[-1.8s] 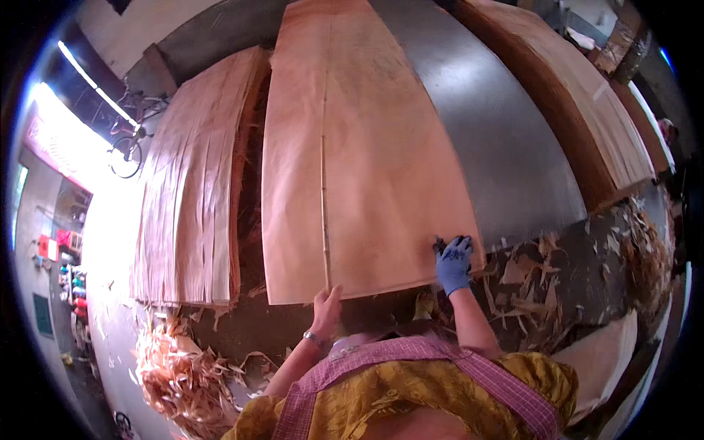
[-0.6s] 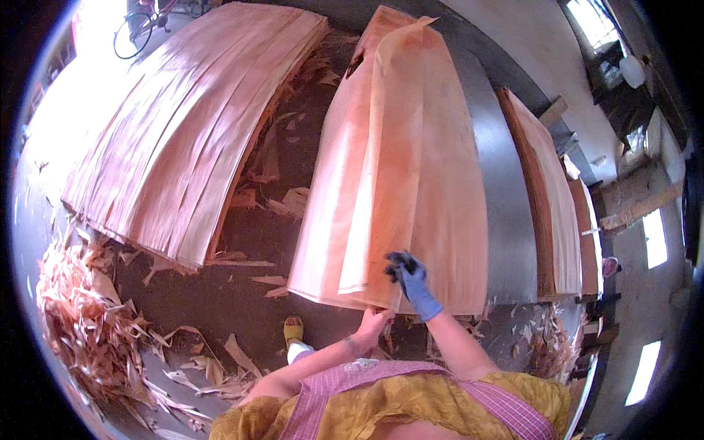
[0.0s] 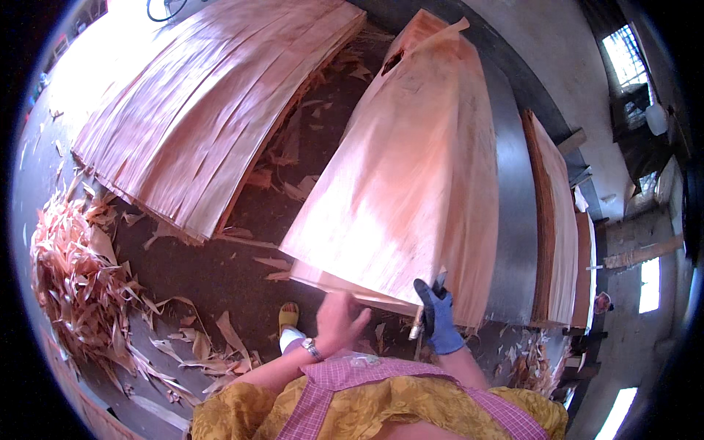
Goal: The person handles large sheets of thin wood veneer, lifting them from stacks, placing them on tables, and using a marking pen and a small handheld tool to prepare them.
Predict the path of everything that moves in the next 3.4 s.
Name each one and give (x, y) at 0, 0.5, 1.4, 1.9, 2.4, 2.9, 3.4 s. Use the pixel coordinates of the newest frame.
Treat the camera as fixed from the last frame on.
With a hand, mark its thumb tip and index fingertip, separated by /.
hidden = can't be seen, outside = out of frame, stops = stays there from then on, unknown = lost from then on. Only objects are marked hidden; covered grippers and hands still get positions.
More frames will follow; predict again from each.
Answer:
large veneer sheet with a hole: (396, 181) (448, 185) (528, 242) (493, 186) (489, 188) (488, 184) (496, 194)
long thin bamboo stick: (418, 321) (561, 307) hidden hidden hidden (486, 303) (510, 310)
small utility knife: (439, 283) (571, 262) (523, 291) (512, 297) (504, 293) (486, 316) (509, 322)
left hand: (371, 316)/(360, 302) (367, 282)/(371, 260) (500, 336)/(505, 324) (446, 278)/(443, 273) (431, 272)/(427, 268) stops
right hand: (421, 284)/(424, 289) (560, 265)/(553, 260) (534, 326)/(531, 319) (513, 296)/(509, 299) (504, 288)/(500, 291) (485, 310)/(479, 312) (510, 321)/(508, 322)

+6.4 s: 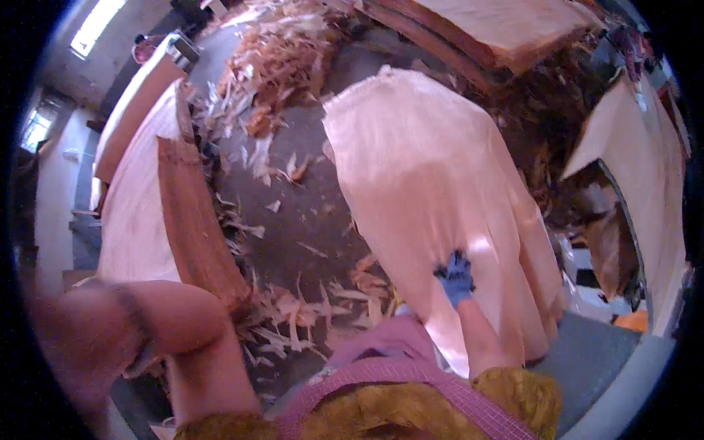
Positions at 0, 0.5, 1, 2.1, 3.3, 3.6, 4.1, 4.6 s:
smaller veneer sheet: (424, 198) (407, 171) (277, 192) (139, 392) outside outside stops
small utility knife: hidden hidden hidden (144, 307) outside (184, 433) stops
left hand: (180, 333)/(120, 67) (376, 178)/(370, 191) (255, 168)/(259, 170) outside outside outside/(273, 439) (233, 430)/(233, 427) (228, 433)/(226, 428)
right hand: (439, 268)/(450, 255) (460, 297)/(465, 293) (438, 247)/(448, 239) (137, 311)/(140, 309) outside (186, 438)/(188, 435) (183, 428)/(183, 426) (183, 430)/(184, 428)

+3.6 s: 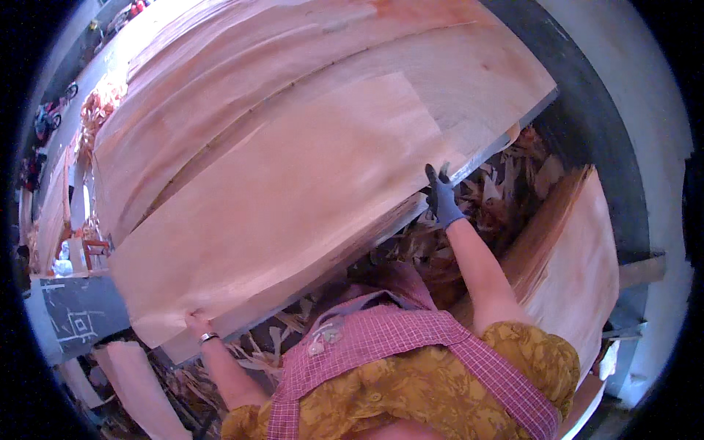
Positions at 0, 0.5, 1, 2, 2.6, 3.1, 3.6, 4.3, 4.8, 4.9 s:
smaller veneer sheet: (292, 203) (316, 196) (304, 205) (279, 231) (279, 231) (279, 231) (279, 231) (284, 209) (228, 130) (229, 145)
small utility knife: (440, 176) (461, 166) (465, 163) (340, 206) (304, 236) (379, 153) (382, 174) (387, 203) stops
left hand: (185, 306)/(193, 302) (256, 295)/(263, 295) (274, 274)/(284, 280) (317, 261)/(281, 282) (318, 252)/(279, 264) (355, 208)/(323, 188) (352, 213)/(320, 192) (250, 185)/(247, 185) (198, 94)/(182, 86) (221, 124)/(204, 110)
right hand: (432, 169)/(437, 169) (454, 176)/(456, 178) (454, 171)/(454, 173) (353, 208)/(340, 206) (310, 229)/(305, 230) (388, 153)/(382, 149) (467, 207)/(458, 196) (397, 202)/(392, 195) stops

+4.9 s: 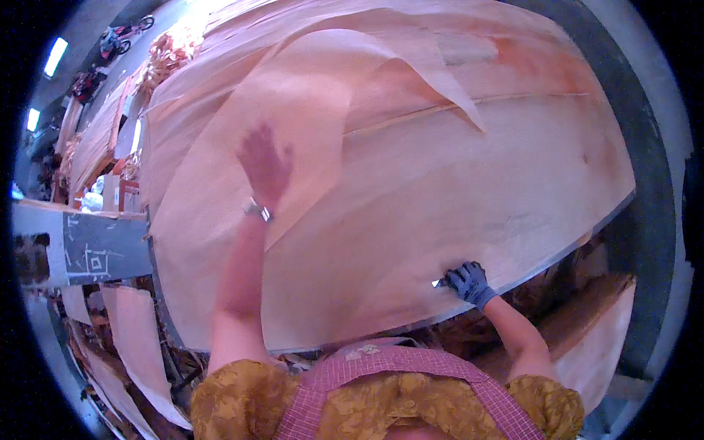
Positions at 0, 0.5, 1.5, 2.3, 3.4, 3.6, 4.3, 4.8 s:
small utility knife: (441, 283) (464, 263) (47, 270) (107, 322) (400, 329) (400, 327) (445, 279) (478, 295)
white tape strip: hidden hidden (78, 273) (82, 304) (374, 320) (372, 317) (428, 277) (454, 327)
left hand: (284, 148)/(265, 127) (127, 291)/(120, 289) (125, 292)/(131, 287) (78, 314)/(86, 297) (360, 300)/(350, 297) (360, 318)/(355, 305) (393, 321)/(402, 298) (418, 295)/(428, 273)
right hand: (449, 284)/(449, 275) (458, 267)/(459, 255) (52, 277)/(53, 269) (101, 320)/(99, 312) (392, 335)/(392, 329) (391, 336)/(389, 330) (435, 282)/(430, 285) (471, 298)/(473, 289)

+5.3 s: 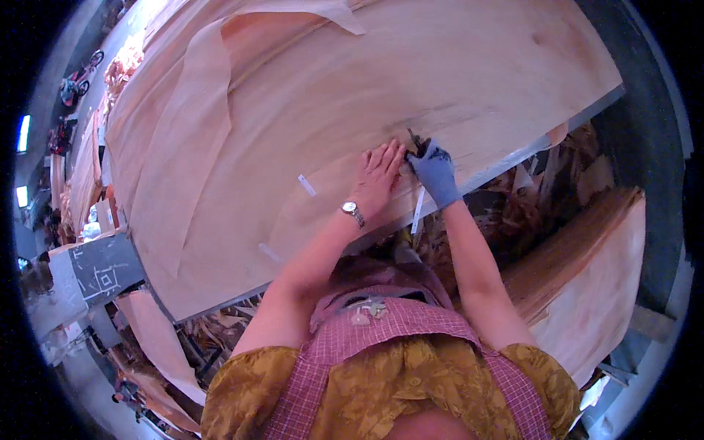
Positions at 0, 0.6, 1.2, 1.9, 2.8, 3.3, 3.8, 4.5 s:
large veneer sheet with a hole: (297, 82) (297, 82) (297, 82) (297, 82) (297, 82) (312, 94) (318, 94) (291, 105)
small utility knife: (416, 141) (464, 177) (439, 208) (564, 172) (526, 161) (500, 136) (510, 133) (424, 207)
white tape strip: (418, 207) (445, 170) (419, 213) (313, 325) (325, 342) (330, 341) (311, 332) (328, 357)
left hand: (396, 176)/(406, 148) (427, 182)/(442, 163) (434, 164)/(444, 148) (357, 222)/(345, 199) (366, 250)/(342, 217) (365, 246)/(346, 215) (332, 213)/(330, 207) (331, 261)/(299, 246)
right hand: (408, 159)/(424, 151) (449, 180)/(446, 179) (432, 221)/(429, 204) (554, 174)/(558, 161) (521, 172)/(529, 155) (500, 142)/(502, 134) (505, 135)/(507, 123) (438, 225)/(418, 207)

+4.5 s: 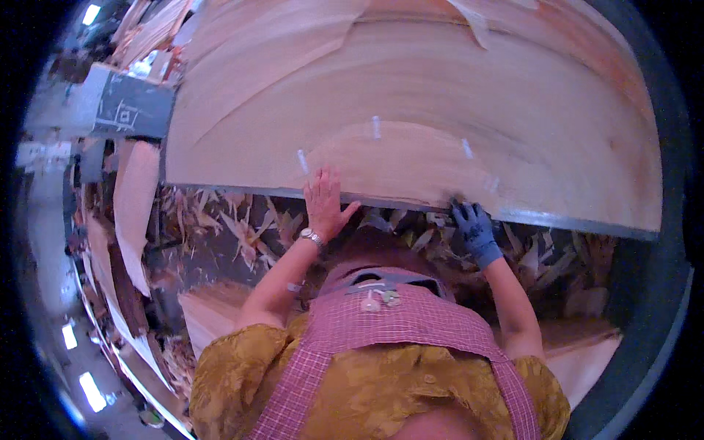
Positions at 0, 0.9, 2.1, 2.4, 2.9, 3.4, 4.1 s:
large veneer sheet with a hole: (401, 60) (401, 60) (401, 60) (434, 39) (446, 59) (466, 31) (482, 58)
small utility knife: (456, 207) (456, 213) (538, 164) hidden hidden hidden hidden
white tape strip: (294, 287) (275, 267) (292, 217) (307, 188) (306, 211) (304, 239) (358, 278)
left hand: (354, 202)/(337, 170) (311, 177)/(298, 155) (350, 130)/(343, 102) (349, 107)/(337, 83) (350, 168)/(337, 139) (378, 164)/(373, 131) (404, 193)/(392, 161)
right hand: (459, 229)/(452, 203) (459, 229)/(454, 210) (536, 170)/(542, 155) (553, 156)/(560, 145) (555, 202)/(566, 194) (559, 212)/(567, 205) (577, 232)/(586, 219)

